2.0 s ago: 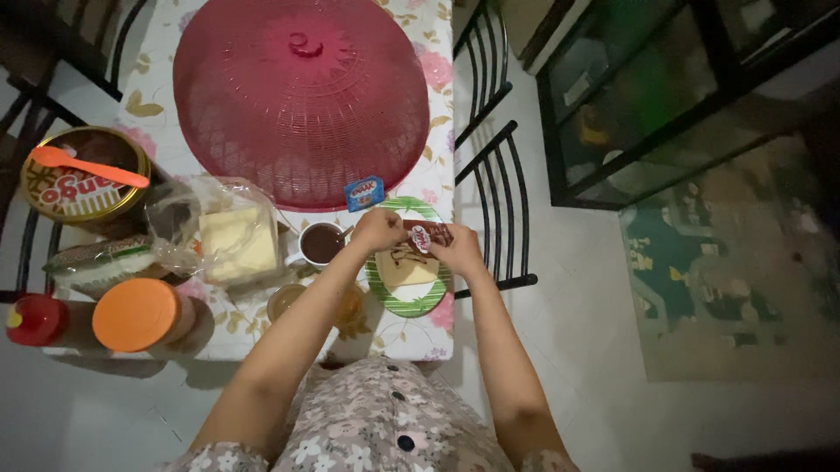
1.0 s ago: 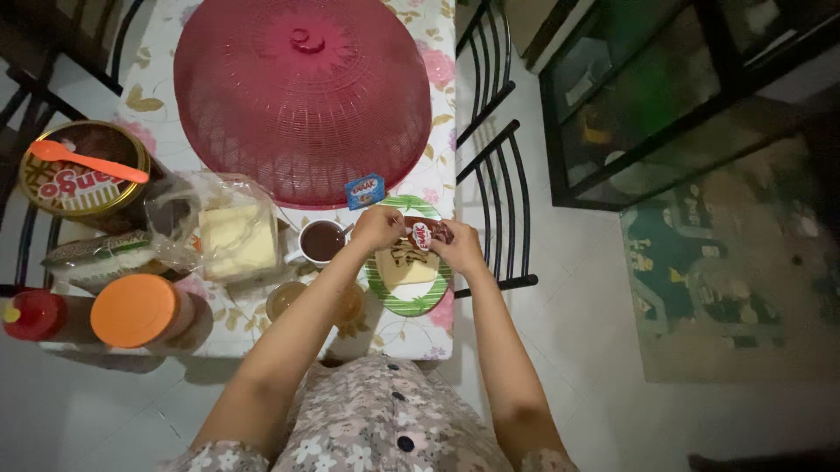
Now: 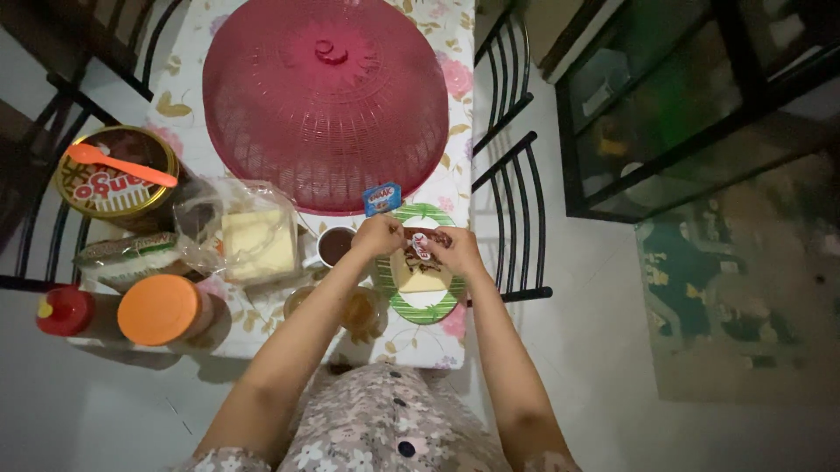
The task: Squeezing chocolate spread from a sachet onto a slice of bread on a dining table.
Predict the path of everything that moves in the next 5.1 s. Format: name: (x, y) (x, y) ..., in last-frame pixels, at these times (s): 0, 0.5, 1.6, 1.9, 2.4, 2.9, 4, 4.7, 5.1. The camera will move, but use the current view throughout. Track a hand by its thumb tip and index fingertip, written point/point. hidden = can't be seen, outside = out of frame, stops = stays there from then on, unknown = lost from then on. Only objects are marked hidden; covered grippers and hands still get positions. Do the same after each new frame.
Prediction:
brown chocolate spread sachet: (423, 244) (418, 242) (405, 237) (403, 233) (398, 241) (394, 231) (401, 242) (408, 244) (420, 252)
left hand: (407, 244)/(401, 240) (402, 242)/(395, 237) (387, 241)/(382, 239) (390, 237)/(380, 237) (382, 249)/(375, 249) (380, 236)/(371, 237) (384, 247)/(376, 244) (391, 250)/(384, 246) (402, 262)/(398, 253)
right hand: (422, 241)/(428, 238) (419, 239)/(425, 237) (417, 247)/(410, 232) (412, 242)/(415, 232) (405, 250)/(403, 237) (400, 239)/(405, 230) (407, 246)/(403, 237) (416, 248)/(414, 239) (431, 259)/(428, 248)

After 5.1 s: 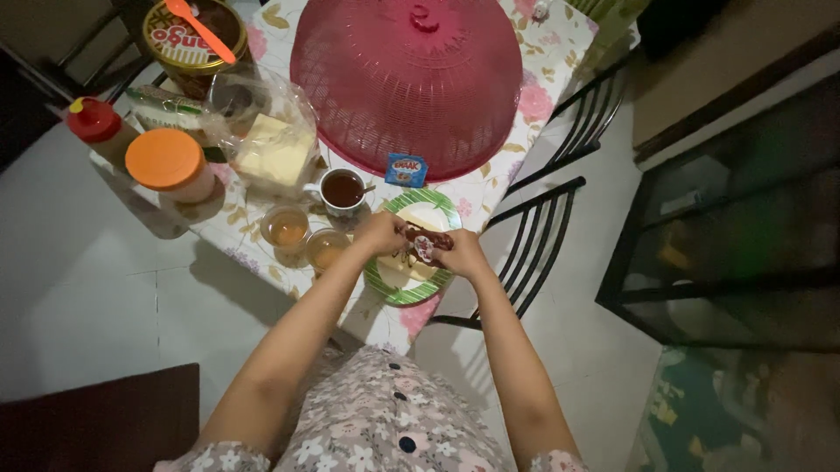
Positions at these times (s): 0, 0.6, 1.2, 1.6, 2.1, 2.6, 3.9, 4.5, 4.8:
brown chocolate spread sachet: (425, 244) (427, 242) (442, 237) (445, 223) (433, 225) (432, 222) (436, 237) (434, 246) (422, 242)
left hand: (404, 245)/(405, 235) (408, 241)/(404, 236) (428, 233)/(428, 225) (434, 219)/(433, 210) (422, 223)/(419, 215) (422, 219)/(419, 210) (420, 237)/(422, 227) (415, 245)/(423, 241) (406, 244)/(410, 231)
right hand: (431, 254)/(434, 243) (433, 250)/(432, 240) (441, 236)/(440, 227) (445, 223)/(447, 219) (434, 225)/(435, 219) (435, 232)/(435, 218) (438, 241)/(438, 232) (436, 252)/(439, 246) (425, 251)/(428, 243)

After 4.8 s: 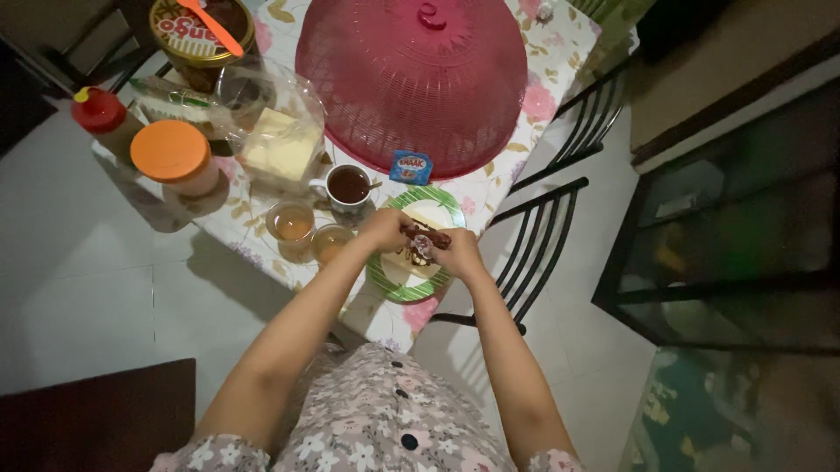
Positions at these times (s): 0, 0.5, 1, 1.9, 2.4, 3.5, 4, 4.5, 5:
brown chocolate spread sachet: (424, 241) (398, 229) (412, 240) (427, 238) (414, 224) (403, 216) stops
left hand: (407, 243)/(412, 230) (382, 229)/(384, 220) (393, 243)/(399, 232) (411, 240)/(415, 227) (400, 227)/(401, 216) (389, 218)/(391, 207) (387, 218)/(390, 207) (388, 217)/(393, 207) (389, 212)/(397, 201)
right hand: (427, 251)/(430, 242) (399, 237)/(399, 225) (415, 249)/(416, 239) (430, 245)/(431, 233) (417, 234)/(418, 220) (401, 220)/(400, 209) (402, 231)/(406, 216) (402, 226)/(404, 212) (405, 220)/(405, 207)

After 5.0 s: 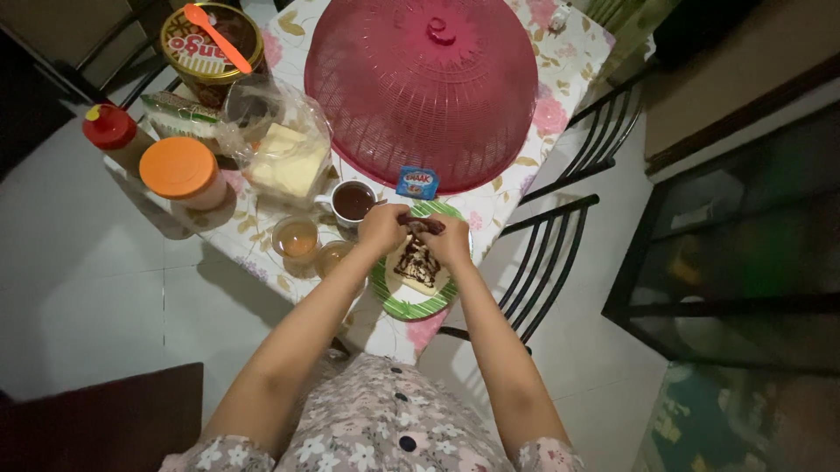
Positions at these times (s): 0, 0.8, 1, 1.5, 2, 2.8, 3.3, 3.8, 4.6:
brown chocolate spread sachet: (420, 226) (446, 224) (446, 225) (444, 226) (447, 226) (446, 227) (458, 234) (468, 233) (466, 231)
left hand: (402, 224)/(410, 213) (433, 226)/(435, 213) (432, 225)/(434, 214) (438, 226)/(434, 216) (435, 225)/(436, 216) (436, 227)/(437, 217) (447, 230)/(446, 221) (457, 230)/(456, 221) (455, 229)/(456, 221)
right hand: (418, 232)/(419, 220) (451, 229)/(449, 219) (455, 230)/(451, 219) (439, 225)/(439, 219) (442, 231)/(446, 222) (442, 231)/(448, 225) (462, 247)/(464, 231) (469, 240)/(470, 228) (467, 238)/(468, 231)

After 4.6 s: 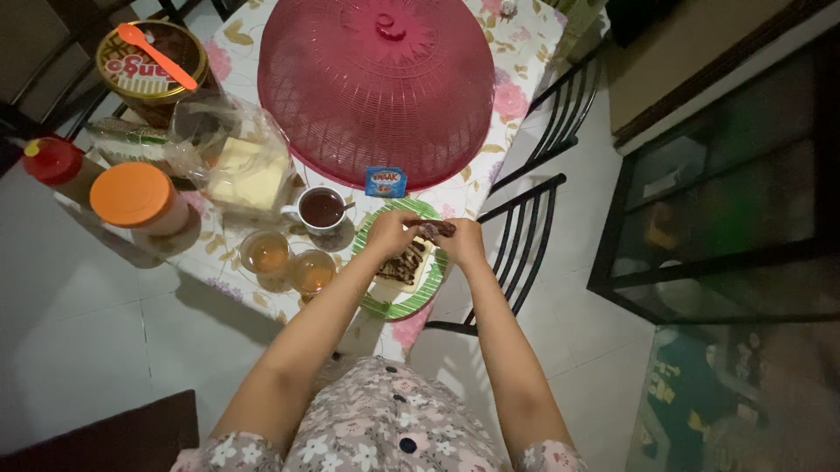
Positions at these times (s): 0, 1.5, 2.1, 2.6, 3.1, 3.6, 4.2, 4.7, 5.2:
brown chocolate spread sachet: (432, 229) (398, 222) (403, 232) (427, 239) (439, 243) (442, 234) (427, 222) (446, 190) (414, 154)
left hand: (420, 229)/(421, 220) (401, 221)/(400, 214) (404, 233)/(402, 224) (404, 238)/(403, 218) (412, 238)/(409, 223) (417, 229)/(411, 218) (419, 213)/(420, 204) (411, 204)/(409, 190) (387, 183)/(382, 174)
right hand: (433, 236)/(434, 228) (413, 226)/(416, 220) (410, 237)/(415, 230) (426, 247)/(436, 239) (436, 247)/(445, 243) (443, 234)/(446, 233) (436, 223)/(445, 210) (460, 204)/(461, 199) (435, 170)/(437, 169)

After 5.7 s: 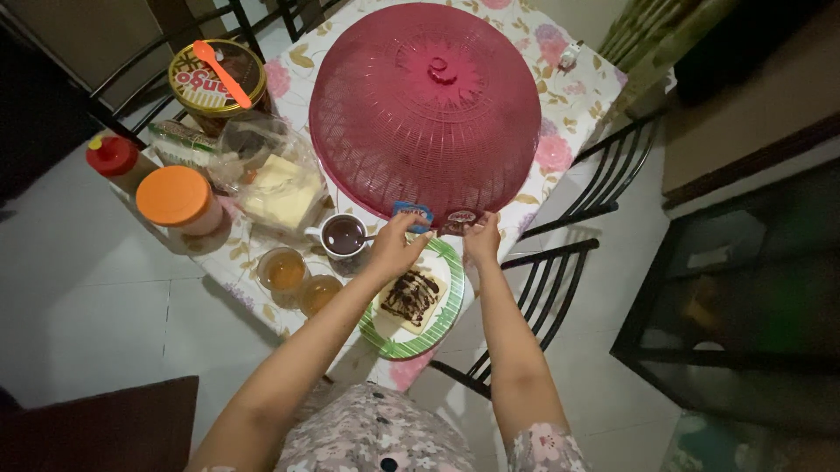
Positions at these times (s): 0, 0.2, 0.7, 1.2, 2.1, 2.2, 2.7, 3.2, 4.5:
slice of white bread with chocolate drizzle: (412, 299) (412, 299) (412, 299) (410, 292) (416, 288) (423, 286) (452, 281) (448, 290) (504, 314)
left hand: (431, 234)/(424, 222) (428, 236)/(423, 225) (428, 238)/(422, 227) (433, 247)/(429, 234) (418, 243)/(413, 237) (418, 244)/(412, 240) (421, 257)/(414, 237) (412, 263)/(435, 267) (440, 281)/(465, 278)
right hand: (464, 224)/(482, 212) (465, 225)/(486, 207) (468, 235)/(486, 223) (433, 266)/(439, 268) (450, 266)/(440, 265) (456, 266)/(444, 263) (487, 272)/(470, 264) (489, 286)/(471, 274) (511, 285)/(489, 275)

